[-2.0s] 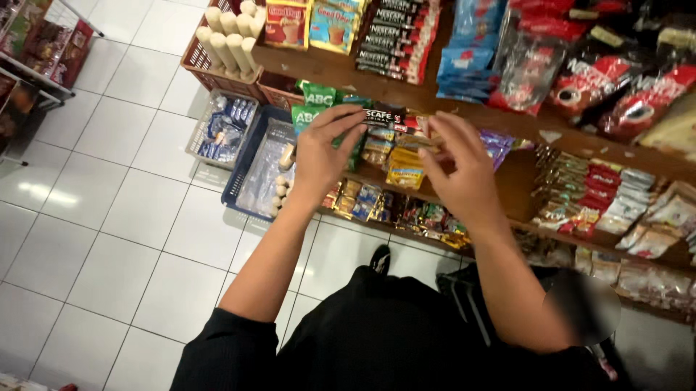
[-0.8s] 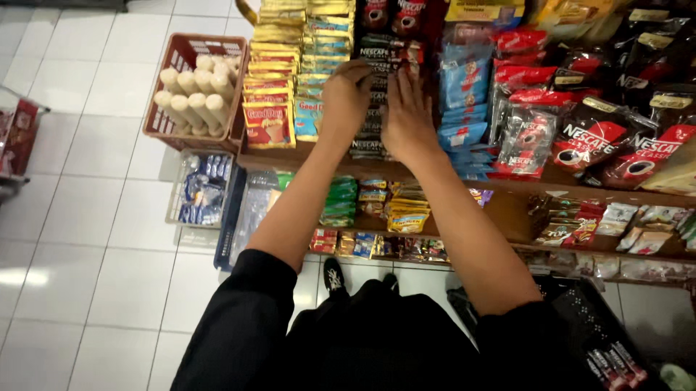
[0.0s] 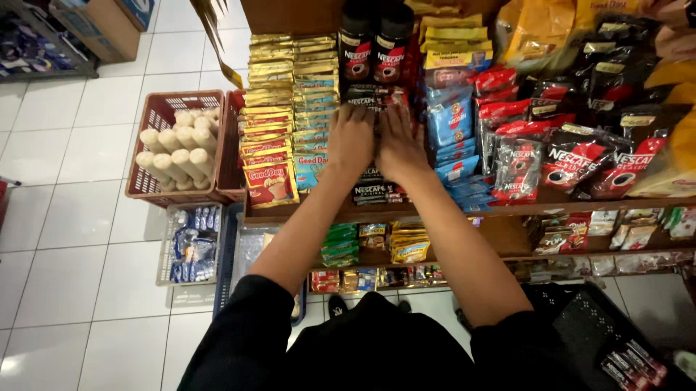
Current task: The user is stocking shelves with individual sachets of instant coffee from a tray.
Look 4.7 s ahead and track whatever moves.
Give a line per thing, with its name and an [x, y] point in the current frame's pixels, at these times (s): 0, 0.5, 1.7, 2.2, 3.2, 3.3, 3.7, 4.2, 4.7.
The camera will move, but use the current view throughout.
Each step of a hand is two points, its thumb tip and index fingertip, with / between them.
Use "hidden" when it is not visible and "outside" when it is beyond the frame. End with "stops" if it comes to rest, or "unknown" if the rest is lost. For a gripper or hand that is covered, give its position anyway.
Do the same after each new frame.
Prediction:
left hand: [368, 126]/[371, 116] [375, 125]/[379, 117] [460, 321]/[470, 301] outside/[550, 381] [574, 364]/[589, 352] [569, 358]/[578, 348] [571, 360]/[569, 350] [585, 371]/[575, 360] [591, 368]/[576, 357]
right hand: [383, 147]/[383, 112] [385, 148]/[382, 112] [462, 321]/[468, 300] outside/[545, 383] [592, 383]/[608, 372] [591, 385]/[607, 377] outside outside outside

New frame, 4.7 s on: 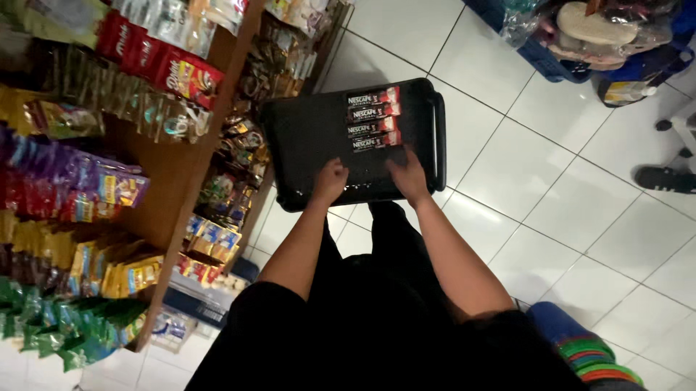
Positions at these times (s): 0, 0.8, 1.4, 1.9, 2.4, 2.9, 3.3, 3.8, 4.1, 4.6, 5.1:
black and red Nescafe sachet: [375, 141] [374, 151] [294, 232] [173, 349] outside outside outside outside outside outside outside
left hand: [346, 167]/[340, 160] [355, 156]/[355, 152] [276, 235]/[291, 229] [182, 327]/[200, 317] outside outside outside outside outside outside outside
right hand: [387, 159]/[402, 146] [388, 155]/[393, 150] [297, 223]/[295, 212] [177, 334]/[176, 323] outside outside outside outside outside outside outside

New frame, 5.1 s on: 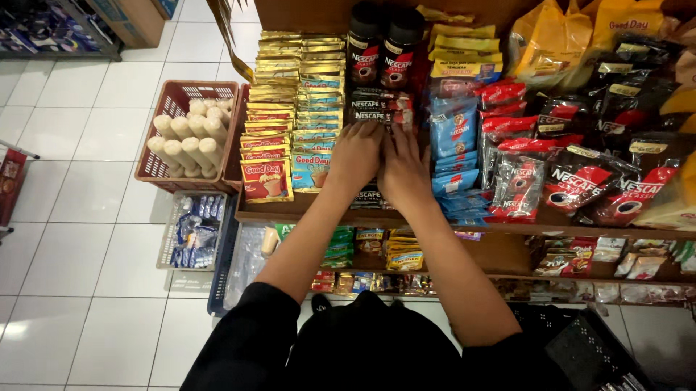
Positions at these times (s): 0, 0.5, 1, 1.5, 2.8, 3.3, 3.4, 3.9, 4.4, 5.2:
black and red Nescafe sachet: [381, 117] [366, 125] [366, 125] hidden hidden hidden hidden hidden hidden hidden
left hand: [380, 142]/[384, 128] [376, 149]/[385, 131] [363, 179]/[374, 161] [395, 243]/[402, 225] outside/[534, 376] [548, 366]/[547, 355] [553, 368]/[551, 357] outside/[584, 389] outside outside/[577, 386]
right hand: [381, 164]/[385, 133] [381, 174]/[381, 138] [363, 209]/[367, 166] [385, 259]/[389, 225] outside outside/[564, 383] outside/[570, 386] outside outside outside

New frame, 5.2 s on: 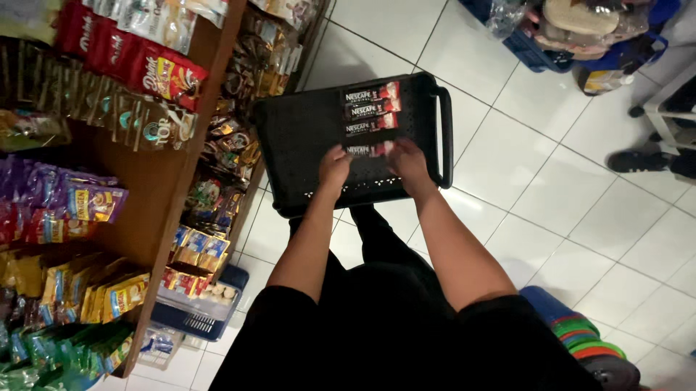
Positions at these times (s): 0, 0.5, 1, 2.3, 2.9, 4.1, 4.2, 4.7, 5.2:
black and red Nescafe sachet: [369, 150] [360, 175] [342, 211] outside outside outside outside outside outside
left hand: [351, 154]/[339, 147] [340, 171]/[331, 165] [323, 216]/[320, 211] outside outside outside outside outside outside
right hand: [394, 150]/[392, 140] [381, 170]/[380, 170] [362, 199]/[361, 196] outside outside outside outside outside outside

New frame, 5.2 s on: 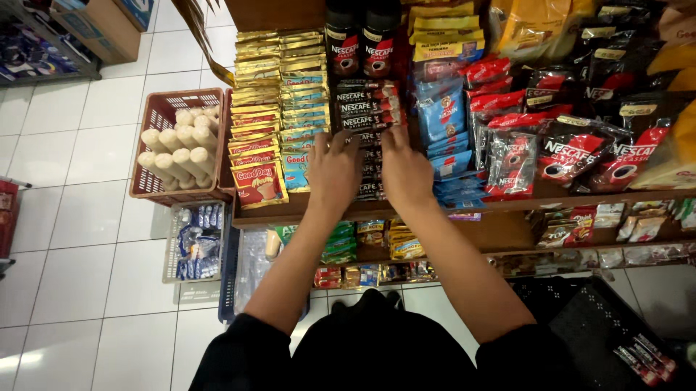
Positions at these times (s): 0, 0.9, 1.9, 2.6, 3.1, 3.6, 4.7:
black and red Nescafe sachet: [369, 138] [368, 158] hidden hidden hidden hidden hidden
left hand: [359, 153]/[357, 140] [373, 251]/[374, 237] [473, 342]/[472, 324] outside/[554, 379] [602, 366]/[606, 357] [623, 352]/[623, 344] [624, 364]/[618, 355]
right hand: [393, 157]/[387, 141] [376, 250]/[371, 225] [468, 342]/[468, 312] outside/[557, 372] [604, 368]/[615, 345] [626, 352]/[641, 332] outside

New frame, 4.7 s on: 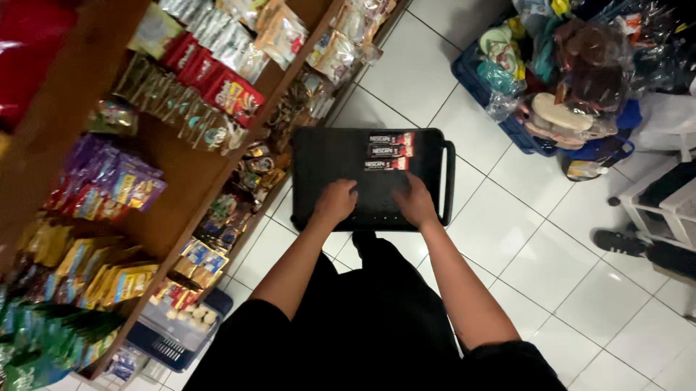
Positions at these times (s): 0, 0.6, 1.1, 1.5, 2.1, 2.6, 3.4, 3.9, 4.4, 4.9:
black and red Nescafe sachet: [386, 165] [387, 165] [392, 164] [361, 188] [249, 278] outside outside outside outside outside
left hand: [355, 194]/[355, 184] [371, 158]/[369, 157] [372, 164]/[367, 162] [334, 195]/[333, 192] [215, 306]/[218, 303] outside outside outside outside outside
right hand: [394, 194]/[405, 174] [399, 157]/[416, 148] [414, 155]/[419, 156] [389, 180]/[388, 180] [262, 274]/[260, 277] outside/[130, 390] outside outside outside outside

